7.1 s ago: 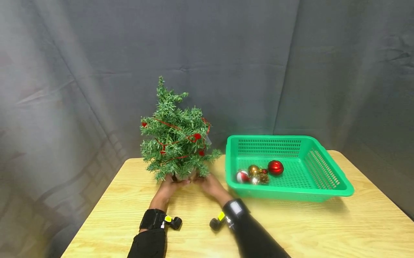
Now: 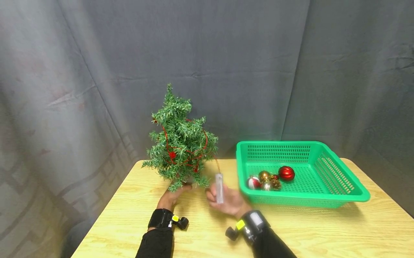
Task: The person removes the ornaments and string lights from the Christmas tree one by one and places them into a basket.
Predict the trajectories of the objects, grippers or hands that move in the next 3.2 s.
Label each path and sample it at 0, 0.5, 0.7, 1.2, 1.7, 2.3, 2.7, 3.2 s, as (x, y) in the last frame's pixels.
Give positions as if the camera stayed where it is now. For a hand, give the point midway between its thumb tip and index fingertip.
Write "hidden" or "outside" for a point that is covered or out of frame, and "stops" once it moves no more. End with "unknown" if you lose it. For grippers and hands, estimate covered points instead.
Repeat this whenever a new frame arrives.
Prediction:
right hand: (222, 190) (221, 191) (224, 189) (223, 200) (226, 191) (225, 186) (224, 194) (214, 207)

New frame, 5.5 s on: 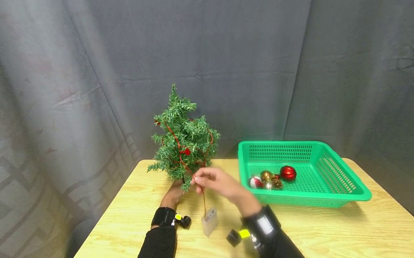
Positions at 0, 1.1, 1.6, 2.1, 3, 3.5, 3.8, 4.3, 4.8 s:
small artificial Christmas tree: hidden (184, 142) (183, 142) (185, 142) (186, 143) (186, 143) (186, 144) (186, 144) (192, 143)
red string lights with battery box: (191, 171) (196, 158) (197, 157) (199, 158) (202, 157) (202, 157) (204, 156) (204, 156) (189, 160)
right hand: (194, 185) (203, 175) (204, 173) (205, 173) (209, 172) (209, 171) (210, 170) (210, 169) (190, 173)

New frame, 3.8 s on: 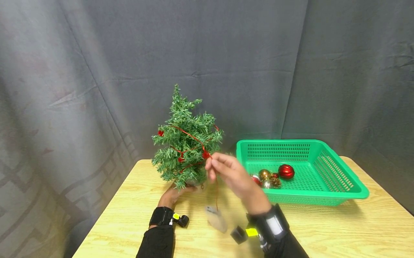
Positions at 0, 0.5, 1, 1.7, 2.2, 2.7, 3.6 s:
small artificial Christmas tree: (185, 143) (185, 143) (191, 142) (197, 141) (196, 141) (199, 142) (186, 143)
red string lights with battery box: (206, 155) (205, 155) (200, 158) (194, 157) (189, 155) (189, 155) (192, 157)
right hand: (211, 169) (211, 168) (191, 172) (171, 172) (164, 166) (168, 159) (179, 154)

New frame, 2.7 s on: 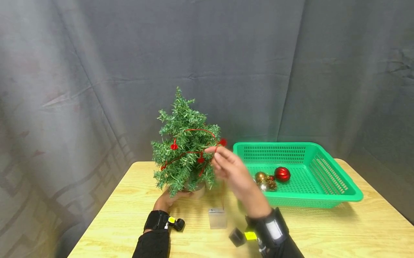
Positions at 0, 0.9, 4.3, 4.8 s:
red string lights with battery box: (207, 152) (209, 153) (186, 170) (186, 170)
left hand: (193, 183) (197, 175) unknown
right hand: (211, 155) (219, 147) (210, 206) (219, 165)

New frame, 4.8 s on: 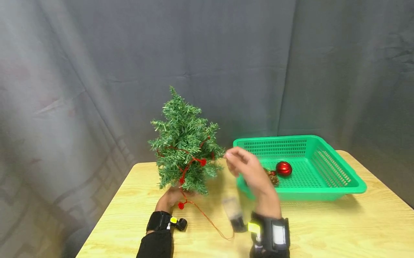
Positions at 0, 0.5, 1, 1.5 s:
red string lights with battery box: (188, 168) (196, 163) stops
left hand: (189, 187) (196, 193) (195, 196) (195, 187)
right hand: (224, 159) (201, 172) (206, 159) (207, 154)

